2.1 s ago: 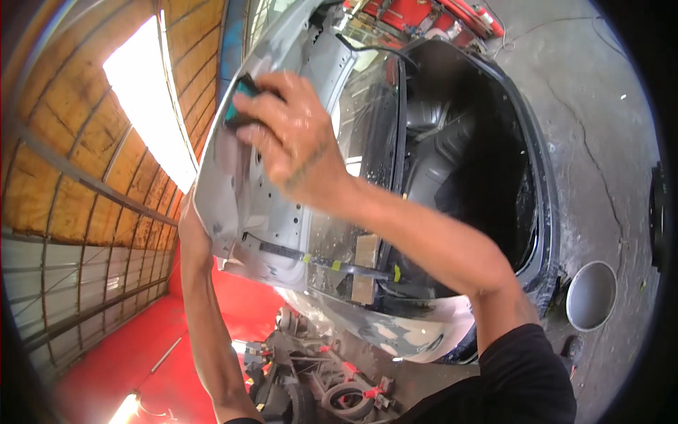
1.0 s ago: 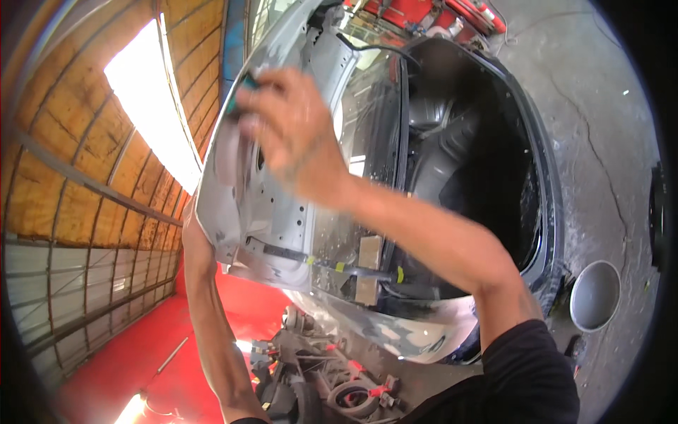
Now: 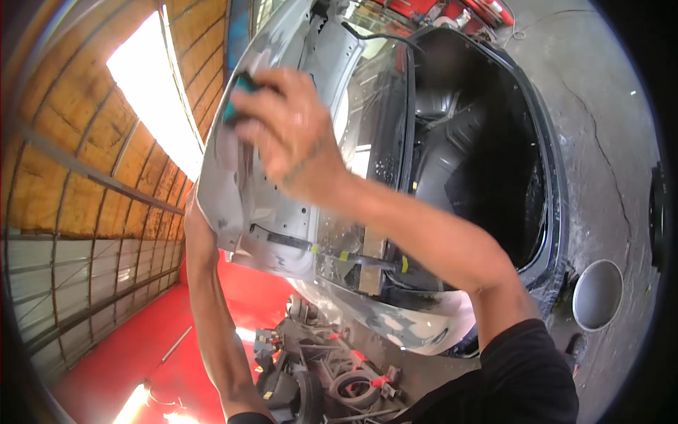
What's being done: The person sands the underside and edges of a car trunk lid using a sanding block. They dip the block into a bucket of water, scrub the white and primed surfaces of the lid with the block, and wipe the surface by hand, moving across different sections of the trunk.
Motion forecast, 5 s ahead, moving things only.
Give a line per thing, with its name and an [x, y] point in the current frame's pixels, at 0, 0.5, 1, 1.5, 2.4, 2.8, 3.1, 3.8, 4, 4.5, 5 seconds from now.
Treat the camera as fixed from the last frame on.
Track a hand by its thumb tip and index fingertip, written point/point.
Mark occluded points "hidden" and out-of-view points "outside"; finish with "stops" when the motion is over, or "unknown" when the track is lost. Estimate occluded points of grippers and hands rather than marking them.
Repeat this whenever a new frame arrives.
black and teal sanding block: [239, 99] [254, 70] [253, 71] [242, 104] [268, 60] [252, 101] [251, 103] [261, 88] [268, 74] [324, 80] [279, 161]
left hand: [198, 182]/[214, 173] [198, 185]/[213, 177] [202, 183]/[217, 172] [202, 180]/[219, 166] [204, 184]/[219, 171] [204, 182]/[222, 170] [204, 186]/[221, 172] [205, 186]/[217, 173] [207, 191]/[218, 179] stops
right hand: [250, 126]/[246, 103] [261, 104]/[255, 77] [255, 101]/[256, 78] [255, 119]/[252, 97] [267, 94]/[264, 78] [270, 106]/[266, 83] [265, 117]/[260, 92] [270, 104]/[270, 79] [277, 92]/[280, 68] [330, 84]/[324, 34] [290, 171]/[249, 98]

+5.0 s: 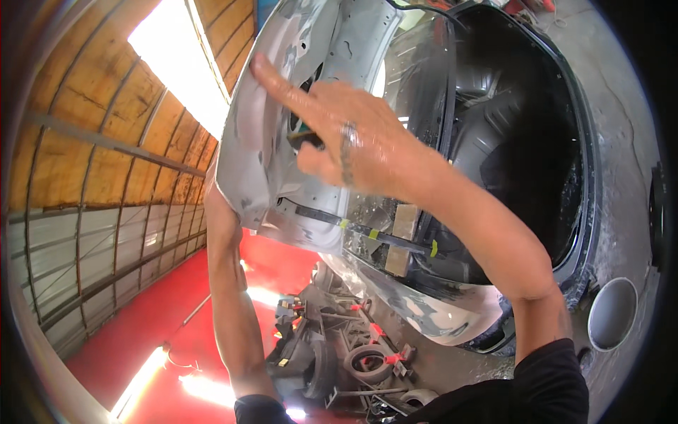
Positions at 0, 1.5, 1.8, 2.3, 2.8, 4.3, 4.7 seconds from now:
black and teal sanding block: [304, 135] [283, 151] [281, 144] [284, 112] [499, 227] [601, 328] [599, 331]
left hand: [225, 164]/[234, 151] [209, 161]/[224, 148] [212, 159]/[228, 147] [195, 144]/[234, 138] [227, 171]/[238, 131] unknown
right hand: [317, 144]/[268, 66] [295, 156]/[231, 116] [294, 150]/[232, 105] [291, 122]/[243, 65] [496, 243]/[497, 209] [601, 327]/[603, 327] [593, 334]/[595, 333]

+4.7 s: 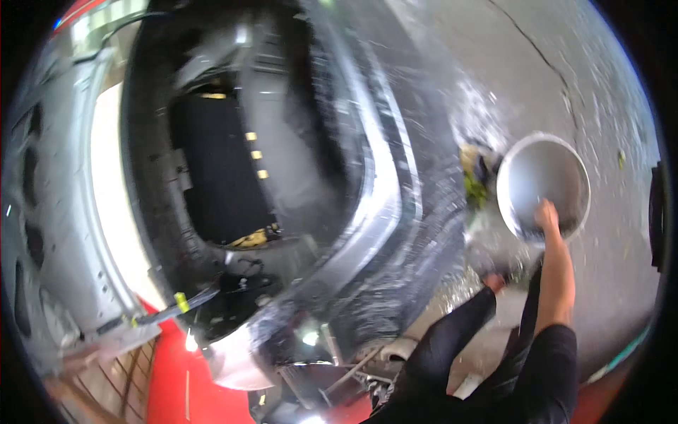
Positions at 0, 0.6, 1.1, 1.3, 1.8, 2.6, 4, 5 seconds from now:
black and teal sanding block: [541, 204] [587, 157] [449, 179] [214, 242] [184, 267] [45, 355] hidden hidden
right hand: [535, 211]/[537, 206] [587, 150]/[587, 147] [440, 183]/[440, 147] [212, 266]/[218, 219] [185, 289]/[186, 252] unknown

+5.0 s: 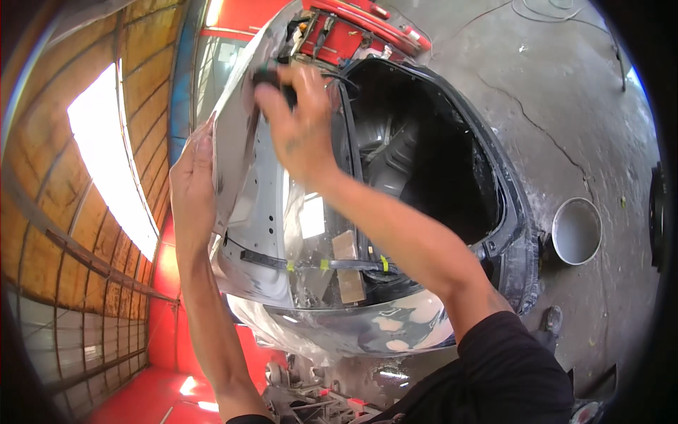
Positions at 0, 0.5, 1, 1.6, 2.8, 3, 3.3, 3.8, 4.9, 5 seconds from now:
black and teal sanding block: [273, 85] [274, 62] [264, 97] [263, 98] [271, 63] [261, 105] [258, 92] [261, 93] [262, 65] [260, 95]
right hand: [265, 92]/[273, 74] [262, 85]/[273, 68] [256, 107]/[267, 87] [250, 115]/[263, 93] [266, 87]/[269, 66] [257, 107]/[262, 86] [259, 101]/[261, 76] [261, 107]/[264, 86] [255, 86]/[259, 63] [257, 108]/[260, 85]

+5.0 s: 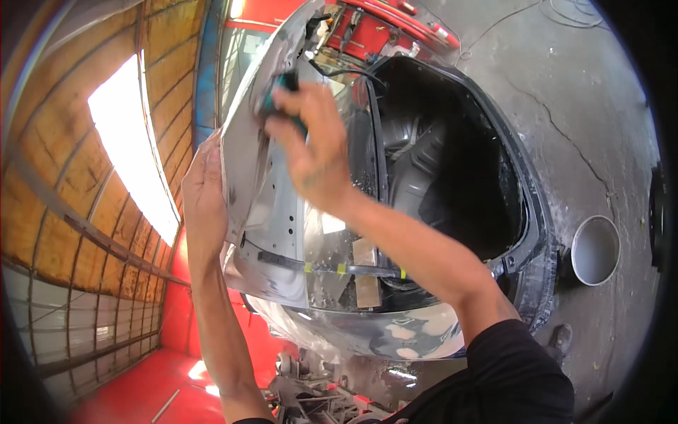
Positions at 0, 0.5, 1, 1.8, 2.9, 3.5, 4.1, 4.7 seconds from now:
black and teal sanding block: [281, 101] [280, 75] [273, 139] [280, 82] [284, 90] [279, 129] [271, 84] [273, 59]
left hand: [214, 147]/[226, 133] [211, 147]/[226, 133] [211, 149]/[225, 136] [208, 147]/[228, 134] [210, 151]/[222, 136] [212, 148]/[228, 139] [201, 153]/[217, 141] [197, 156]/[215, 140]
right hand: [277, 115]/[280, 91] [271, 109]/[277, 85] [263, 149]/[274, 123] [268, 111]/[282, 88] [275, 101]/[283, 82] [266, 151]/[285, 118] [267, 105]/[268, 101] [270, 70]/[278, 66]

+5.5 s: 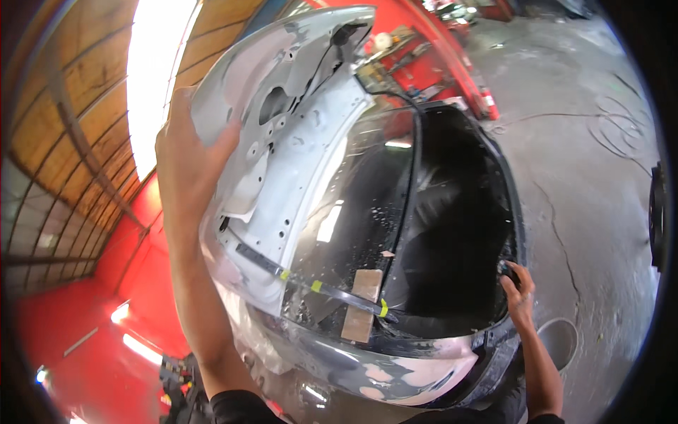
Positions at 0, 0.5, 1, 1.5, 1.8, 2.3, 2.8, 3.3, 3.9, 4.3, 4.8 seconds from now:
black and teal sanding block: [507, 273] [522, 264] [510, 251] [503, 249] [498, 248] [507, 252] [519, 249] [539, 252] [547, 272] [558, 327] [594, 379]
left hand: [236, 122]/[207, 99] [193, 129]/[164, 137] [198, 115]/[166, 112] [206, 82]/[195, 78] [184, 131]/[168, 126] [206, 93]/[179, 94] [196, 127]/[196, 97] [265, 84]/[247, 58] [241, 134]/[225, 101] [282, 196]/[264, 175] [454, 357]/[463, 337]
right hand: [505, 280]/[507, 267] [520, 266]/[520, 257] [509, 254]/[509, 246] [505, 253]/[502, 244] [499, 253]/[498, 244] [508, 253]/[507, 245] [519, 253]/[518, 244] [537, 253]/[537, 244] [543, 275]/[546, 261] [553, 332]/[562, 319] [590, 377]/[593, 380]

